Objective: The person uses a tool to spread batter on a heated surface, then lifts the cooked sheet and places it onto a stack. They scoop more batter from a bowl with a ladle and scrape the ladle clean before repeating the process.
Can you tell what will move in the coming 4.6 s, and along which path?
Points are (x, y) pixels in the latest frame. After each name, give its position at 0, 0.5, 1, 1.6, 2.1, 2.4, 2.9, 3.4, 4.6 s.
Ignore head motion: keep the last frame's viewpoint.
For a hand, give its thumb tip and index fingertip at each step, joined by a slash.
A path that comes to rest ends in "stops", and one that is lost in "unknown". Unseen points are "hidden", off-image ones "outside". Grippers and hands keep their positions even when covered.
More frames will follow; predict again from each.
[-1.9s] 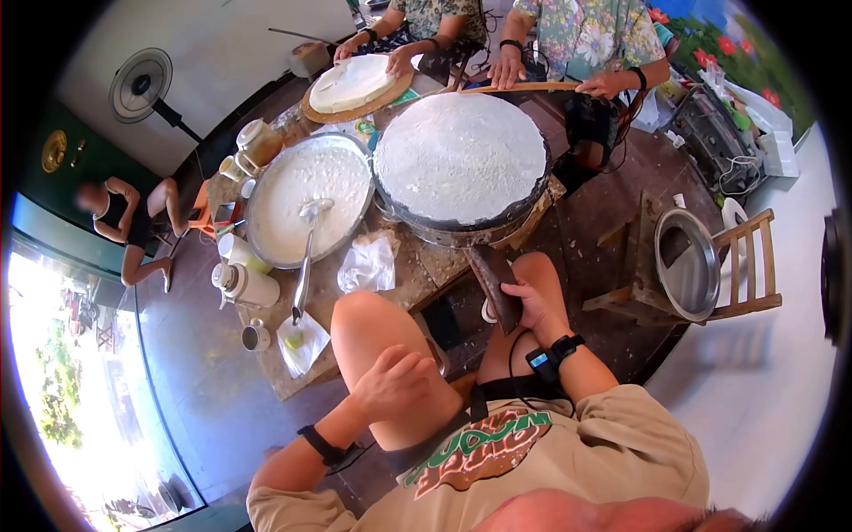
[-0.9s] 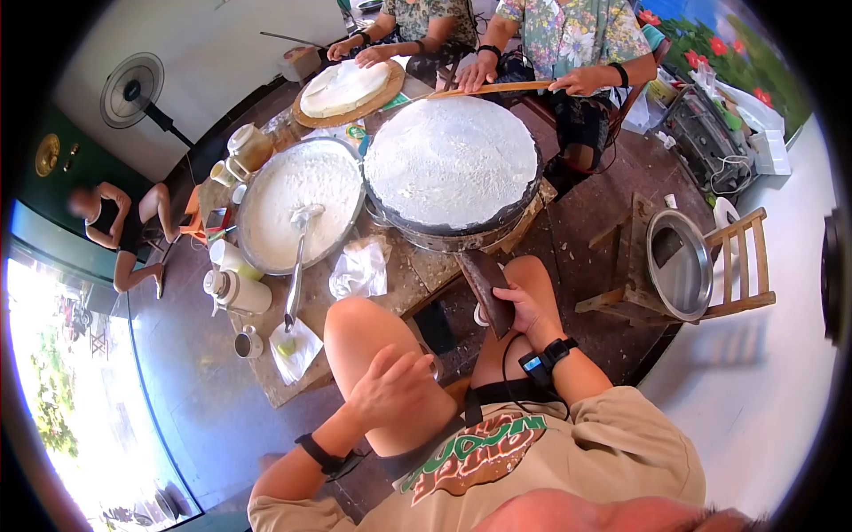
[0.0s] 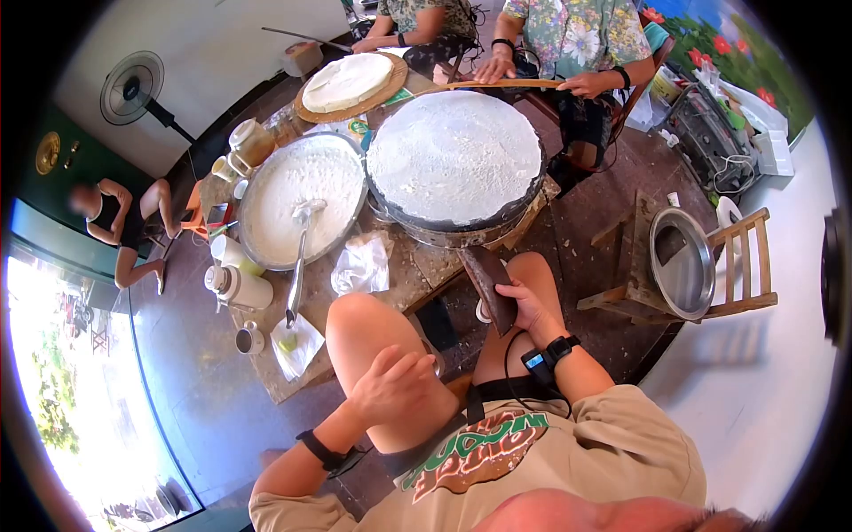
left hand: (423, 395)/(416, 389) (423, 393)/(416, 388) (428, 392)/(426, 386) (438, 375)/(437, 362) (452, 299)/(455, 292) stops

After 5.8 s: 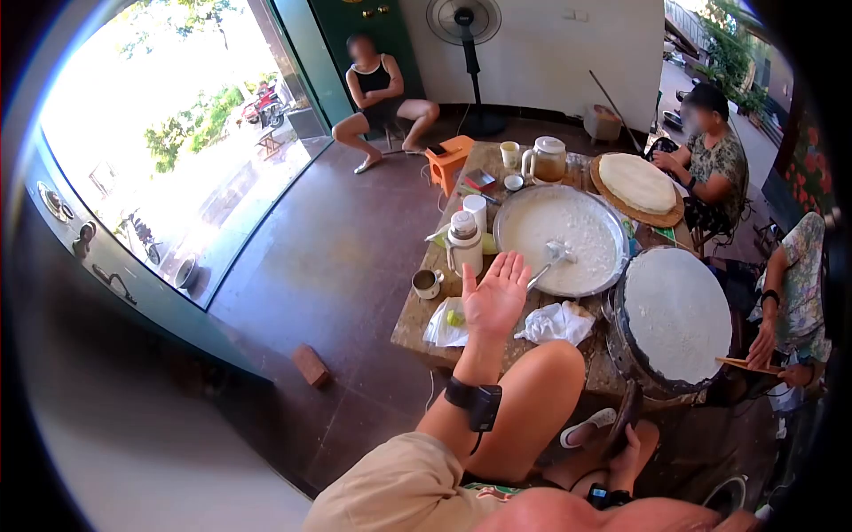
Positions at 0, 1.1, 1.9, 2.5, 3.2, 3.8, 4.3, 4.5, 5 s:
left hand: (463, 262)/(507, 251) (582, 335)/(588, 305) (581, 331)/(587, 303) (574, 316)/(583, 298) (548, 301)/(573, 295) (553, 302)/(585, 294) stops

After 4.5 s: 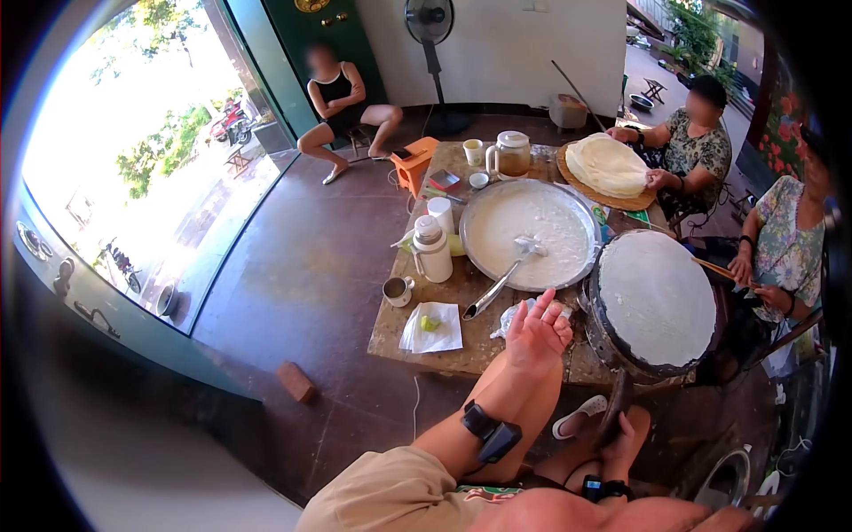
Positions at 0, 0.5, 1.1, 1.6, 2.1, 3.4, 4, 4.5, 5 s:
dark wooden batter scraper: (616, 407) (616, 407) (616, 412) (614, 413) (614, 411) (611, 411) (636, 301) (628, 279) (622, 328)
left hand: (523, 302)/(552, 290) (524, 302)/(551, 290) (531, 305)/(560, 296) (546, 315)/(567, 306) (554, 315)/(575, 305) (543, 297)/(577, 273) (612, 298)/(621, 286) (608, 271)/(616, 272) (607, 319)/(612, 318)
right hand: (624, 413)/(614, 406) (623, 413)/(614, 405) (622, 417)/(612, 412) (623, 420)/(619, 408) (621, 418)/(618, 405) (614, 422)/(610, 408) (647, 316)/(647, 304) (643, 292)/(638, 285) (636, 344)/(635, 339)

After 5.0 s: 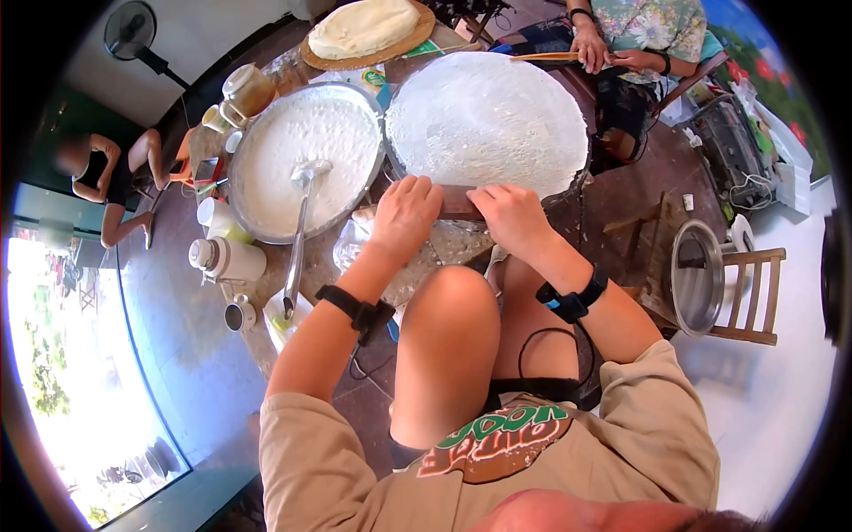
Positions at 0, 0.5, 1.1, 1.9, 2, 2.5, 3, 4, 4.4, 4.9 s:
dark wooden batter scraper: (457, 202) (515, 106) (512, 132) (533, 196) (550, 145) (508, 71) (543, 145) (500, 74) (499, 53) (462, 99)
left hand: (430, 205)/(435, 200) (482, 108)/(488, 108) (481, 130)/(493, 129) (497, 192)/(514, 187) (515, 146)/(528, 140) (485, 80)/(487, 77) (517, 144)/(523, 143) (464, 70)/(474, 70) (468, 52)/(479, 53) (431, 89)/(439, 91)
right hand: (488, 208)/(483, 203) (541, 112)/(527, 105) (538, 140)/(534, 136) (566, 195)/(554, 191) (576, 148)/(564, 143) (527, 71)/(521, 69) (562, 147)/(559, 147) (532, 84)/(525, 77) (523, 67)/(518, 62) (489, 107)/(487, 105)

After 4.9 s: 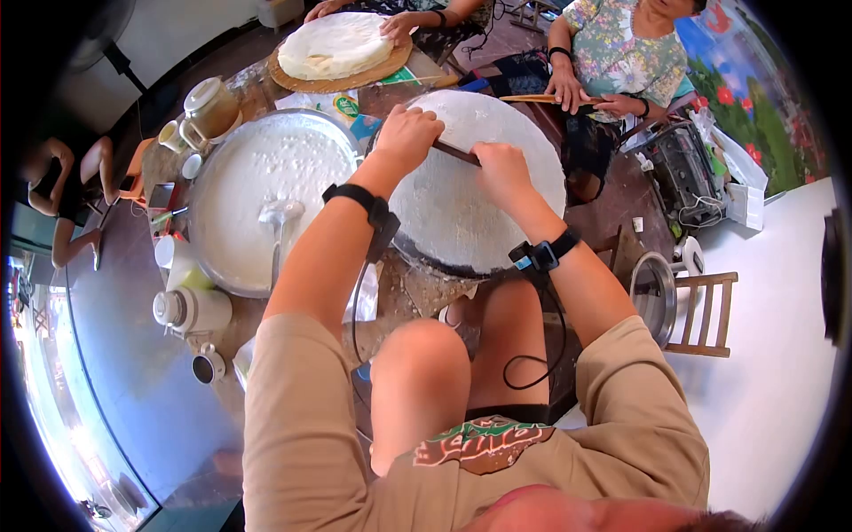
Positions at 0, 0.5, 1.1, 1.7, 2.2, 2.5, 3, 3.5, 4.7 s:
dark wooden batter scraper: (455, 152) (453, 257) (511, 209) (474, 97) (471, 180) (488, 233) (440, 121) (423, 163) (411, 100)
left hand: (423, 137)/(431, 140) (419, 253)/(425, 253) (466, 212)/(473, 210) (440, 101)/(445, 100) (435, 182)/(441, 181) (451, 238)/(459, 237) (395, 125)/(408, 121) (387, 164)/(395, 163) (372, 106)/(386, 98)
right hand: (483, 162)/(480, 160) (485, 258)/(482, 256) (541, 214)/(534, 207) (498, 105)/(491, 98) (499, 178)/(496, 176) (515, 235)/(514, 231) (473, 128)/(467, 126) (456, 163)/(452, 161) (443, 101)/(434, 100)

